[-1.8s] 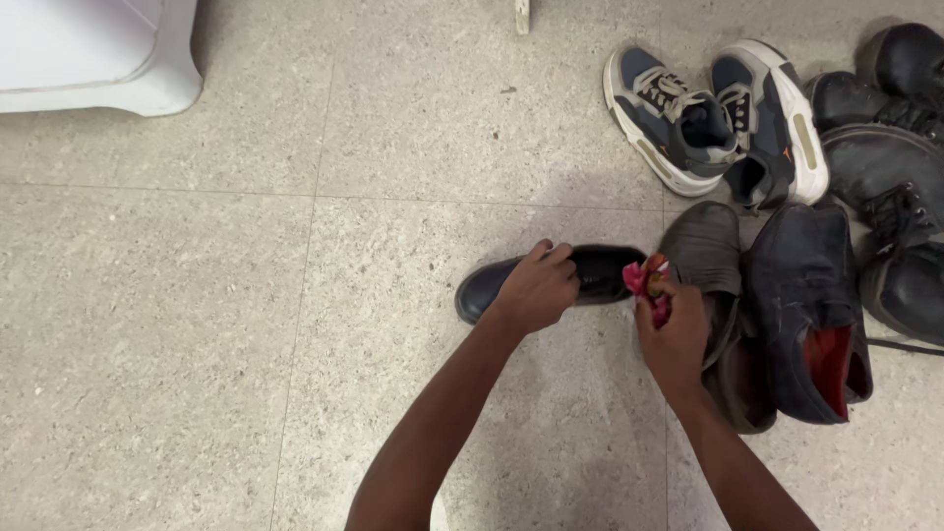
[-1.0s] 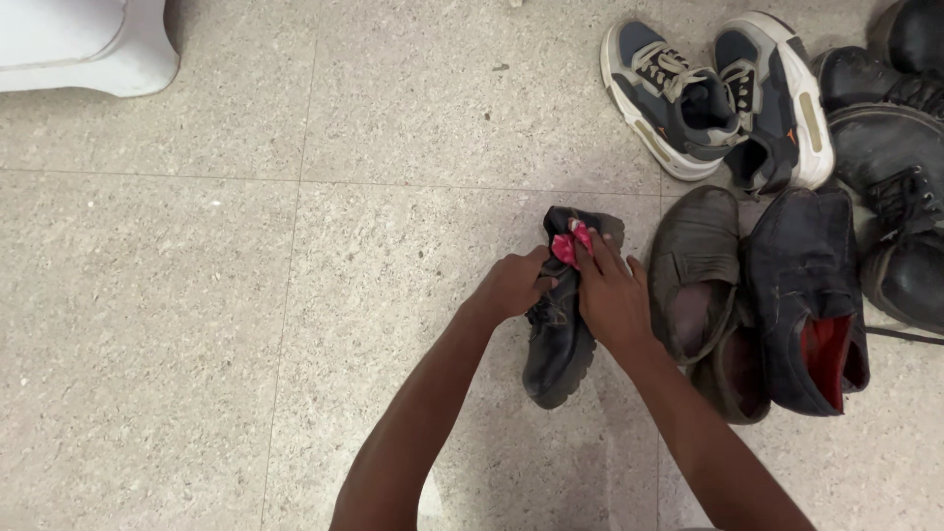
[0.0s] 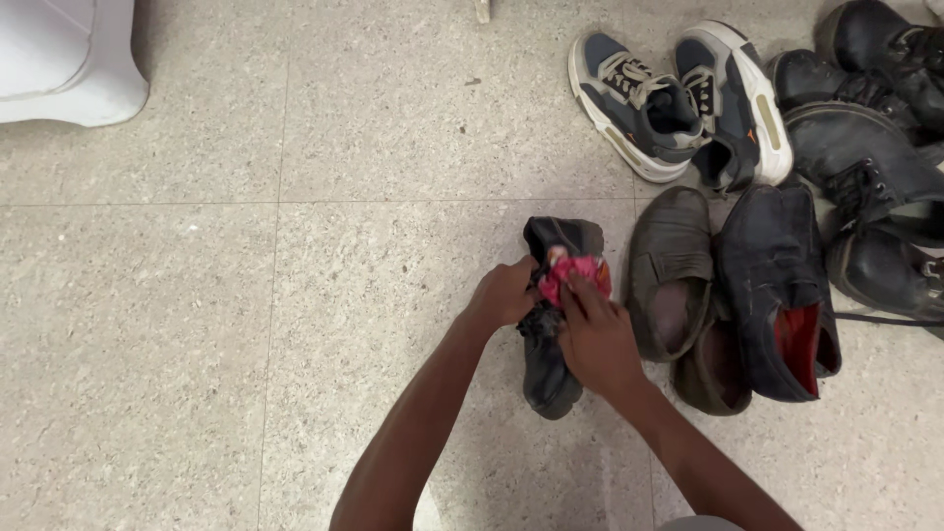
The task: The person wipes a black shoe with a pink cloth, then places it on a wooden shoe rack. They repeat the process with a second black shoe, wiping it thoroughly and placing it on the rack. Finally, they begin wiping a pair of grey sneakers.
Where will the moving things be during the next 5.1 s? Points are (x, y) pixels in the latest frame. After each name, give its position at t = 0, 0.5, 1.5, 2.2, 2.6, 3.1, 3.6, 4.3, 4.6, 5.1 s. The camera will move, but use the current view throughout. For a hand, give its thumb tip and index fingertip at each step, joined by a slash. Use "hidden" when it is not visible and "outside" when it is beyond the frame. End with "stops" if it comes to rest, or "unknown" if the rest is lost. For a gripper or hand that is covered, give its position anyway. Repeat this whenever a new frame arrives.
black lace-up shoe: (556, 317) (558, 318) (557, 319) (561, 314) (551, 310) (556, 283) (539, 283) (529, 292) stops
pink patterned cloth: (574, 277) (577, 281) (575, 282) (580, 301) (561, 293) (581, 259) (581, 268) (590, 274) (581, 291) (587, 269)
left hand: (539, 293)/(532, 270) (545, 291)/(541, 272) (542, 289)/(534, 271) (552, 291)/(542, 274) (532, 286)/(525, 265) (557, 266)/(534, 259) (553, 280)/(531, 267) (551, 267)/(519, 287) (540, 264)/(518, 285) (541, 268)/(526, 275)
right hand: (562, 326)/(562, 286) (570, 333)/(568, 297) (566, 331)/(566, 297) (578, 353)/(576, 321) (557, 344)/(555, 310) (580, 312)/(580, 275) (587, 297)/(589, 276) (585, 308)/(583, 288) (584, 312)/(580, 304) (593, 293)/(589, 278)

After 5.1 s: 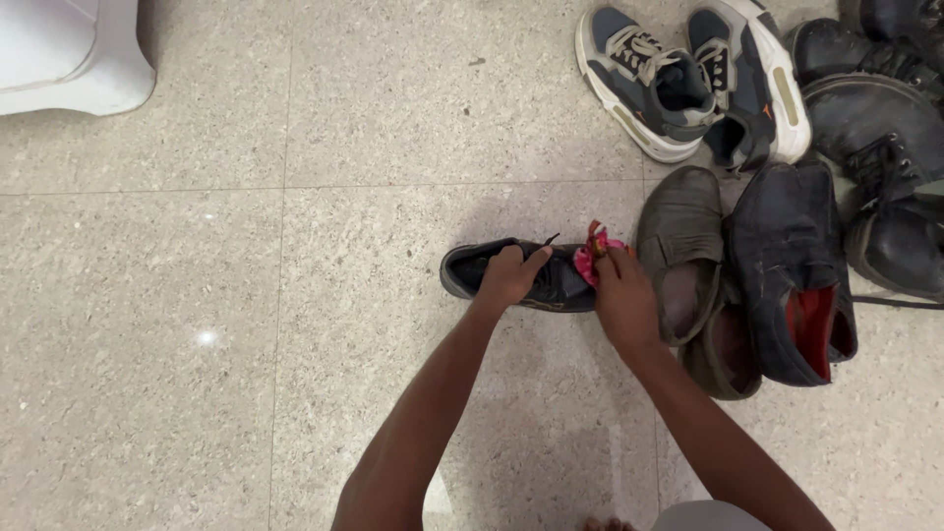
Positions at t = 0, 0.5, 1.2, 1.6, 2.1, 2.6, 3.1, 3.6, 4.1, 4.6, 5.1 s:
black lace-up shoe: (538, 276) (536, 269) (550, 251) (542, 263) (548, 294) (526, 327) (527, 322) (533, 305) (533, 305) (535, 252) (540, 259)
pink patterned cloth: (596, 254) (585, 267) (624, 230) (604, 237) (570, 273) (580, 276) (589, 250) (593, 220) (591, 227) (593, 247) (601, 299)
left hand: (549, 254)/(534, 261) (550, 247)/(527, 263) (562, 265)/(536, 275) (558, 257)/(534, 266) (566, 292)/(537, 285) (569, 325)/(546, 311) (559, 267)/(544, 250) (555, 216)/(552, 240) (562, 221)/(558, 232) (592, 320)/(573, 312) (591, 336)/(575, 287)
right hand: (601, 278)/(598, 263) (584, 294)/(581, 275) (618, 260)/(622, 234) (606, 259)/(606, 240) (588, 285)/(576, 268) (589, 285)/(584, 271) (599, 262)/(597, 234) (580, 271)/(588, 234) (574, 282)/(590, 244) (611, 272)/(605, 255) (602, 309)/(601, 312)

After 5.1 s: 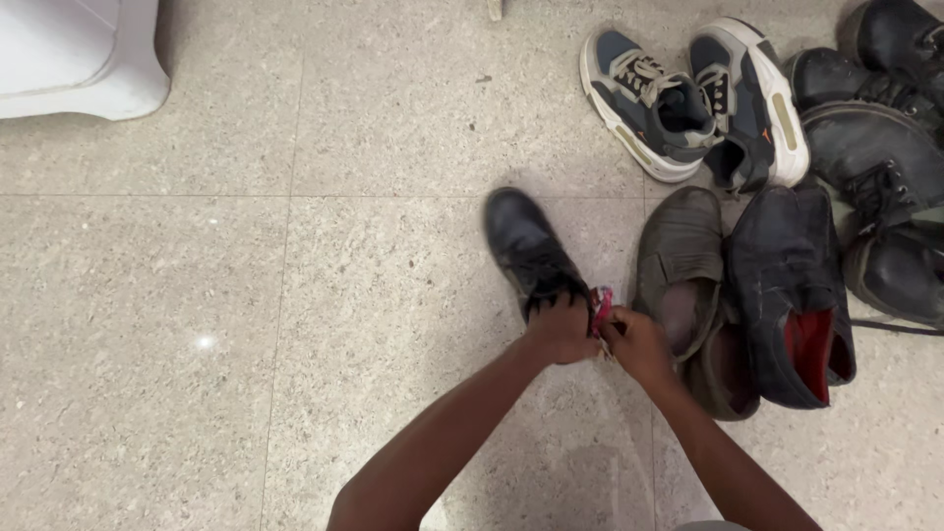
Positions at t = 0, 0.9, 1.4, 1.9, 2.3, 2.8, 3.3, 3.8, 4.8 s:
black lace-up shoe: (541, 270) (556, 260) (561, 260) (566, 259) (561, 255) (547, 270) (544, 270) (543, 292) (536, 293)
pink patterned cloth: (602, 311) hidden hidden hidden hidden (654, 247) (633, 272) (589, 275) (600, 275)
left hand: (591, 348)/(576, 299) (559, 264)/(578, 232) (550, 269)/(573, 239) (546, 258)/(575, 241) (545, 258)/(570, 240) (528, 263)/(538, 240) (551, 279)/(536, 288) (543, 287)/(535, 296) (542, 293)/(529, 286)
right hand: (603, 321)/(601, 325) (552, 314)/(551, 309) (550, 315)/(544, 302) (544, 280)/(539, 248) (554, 298)/(551, 294) (656, 260)/(661, 244) (637, 283)/(650, 262) (581, 294)/(565, 267) (591, 303)/(593, 261)

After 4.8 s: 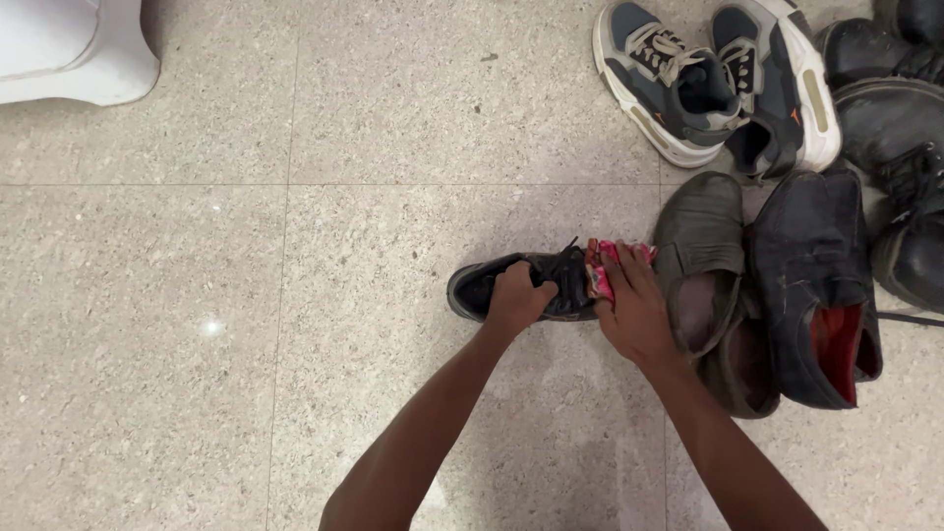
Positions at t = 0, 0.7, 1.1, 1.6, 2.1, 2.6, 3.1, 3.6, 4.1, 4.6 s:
black lace-up shoe: (547, 285) (549, 284) (550, 283) (549, 278) (554, 279) (549, 278) (551, 270) (563, 266) (558, 266) (556, 261)
pink patterned cloth: (615, 267) (607, 265) (595, 285) (568, 315) (617, 237) (588, 274) (577, 287) (651, 227) (620, 230) (613, 249)
left hand: (554, 284)/(541, 276) (552, 280)/(539, 276) (550, 278)/(540, 274) (552, 268)/(543, 273) (551, 271)/(539, 279) (555, 266)/(548, 273) (553, 256)/(542, 264) (570, 284)/(549, 273) (562, 307)/(551, 274) (560, 293)/(555, 260)
right hand: (605, 296)/(608, 252) (603, 296)/(595, 264) (593, 313)/(583, 280) (561, 345)/(554, 317) (623, 254)/(621, 225) (577, 303)/(574, 272) (570, 317)/(566, 280) (645, 265)/(650, 226) (607, 270)/(603, 231) (598, 284)/(595, 246)

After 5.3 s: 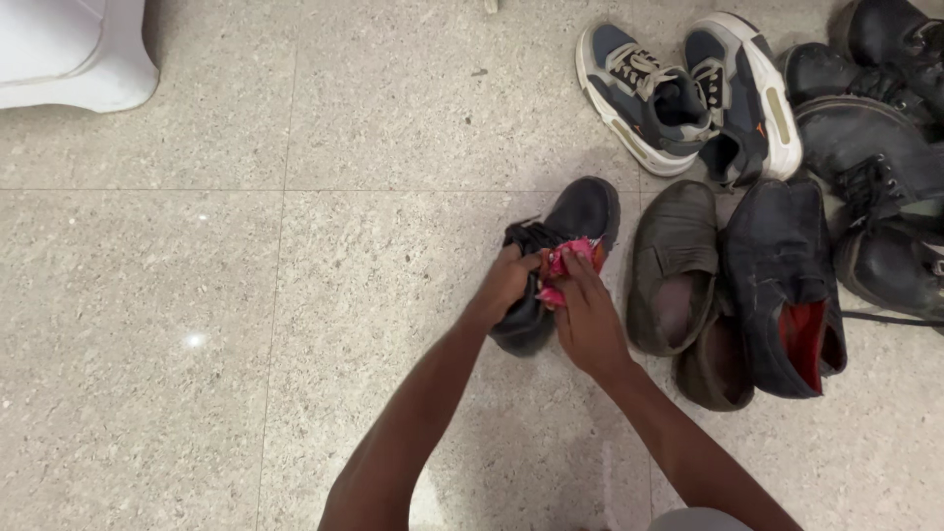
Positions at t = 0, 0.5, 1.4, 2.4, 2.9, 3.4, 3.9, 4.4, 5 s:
black lace-up shoe: (556, 265) (553, 263) (556, 257) (553, 252) (553, 248) (553, 245) (563, 240) stops
pink patterned cloth: (569, 267) (558, 267) (560, 264) (559, 259) (569, 256) (567, 256) (579, 263) (582, 266) (559, 297)
left hand: (541, 252)/(544, 259) (529, 245)/(525, 257) (535, 240)/(525, 251) (532, 237)/(520, 249) (531, 234)/(520, 247) (533, 234)/(522, 247) (560, 259)/(544, 258) (562, 256)/(546, 265) (548, 243)/(543, 267)
right hand: (563, 295)/(558, 267) (554, 298)/(547, 260) (560, 291)/(555, 256) (567, 288)/(562, 251) (571, 291)/(568, 253) (573, 289)/(568, 252) (577, 295)/(579, 259) (584, 292)/(575, 257) (556, 329)/(547, 290)

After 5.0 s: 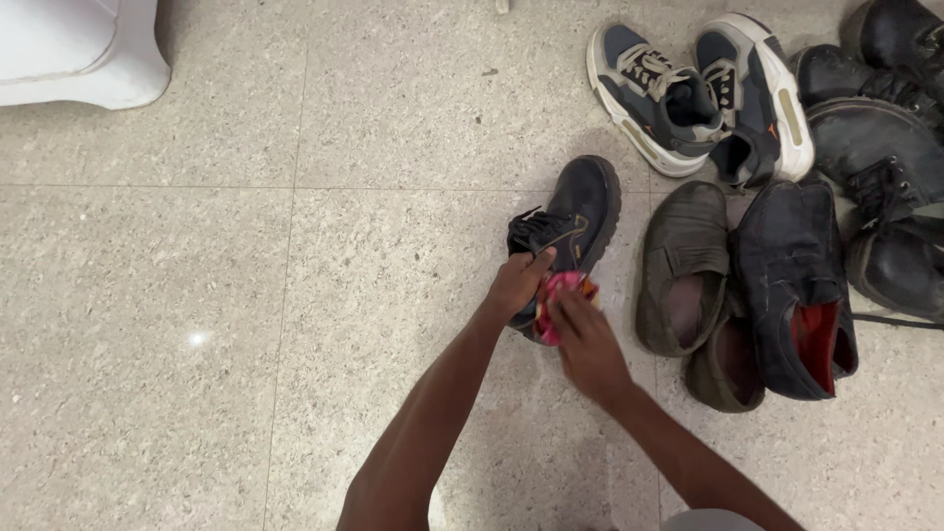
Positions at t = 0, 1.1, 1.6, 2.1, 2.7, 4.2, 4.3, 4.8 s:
black lace-up shoe: (566, 249) (566, 239) (567, 245) (535, 233) (538, 268) (547, 292) stops
pink patterned cloth: (563, 302) (578, 289) (566, 300) (620, 245) (605, 252) (573, 217) (573, 231) (582, 220)
left hand: (552, 249)/(547, 273) (561, 250)/(550, 227) (541, 259)/(526, 219) (546, 267)/(572, 215) (568, 278)/(571, 272) (541, 256)/(531, 252) stops
right hand: (561, 335)/(552, 296) (574, 315)/(568, 287) (569, 323)/(568, 300) (632, 268)/(621, 235) (616, 272)/(613, 249) (572, 254)/(578, 222) (564, 264)/(569, 230) (578, 251)/(582, 217)

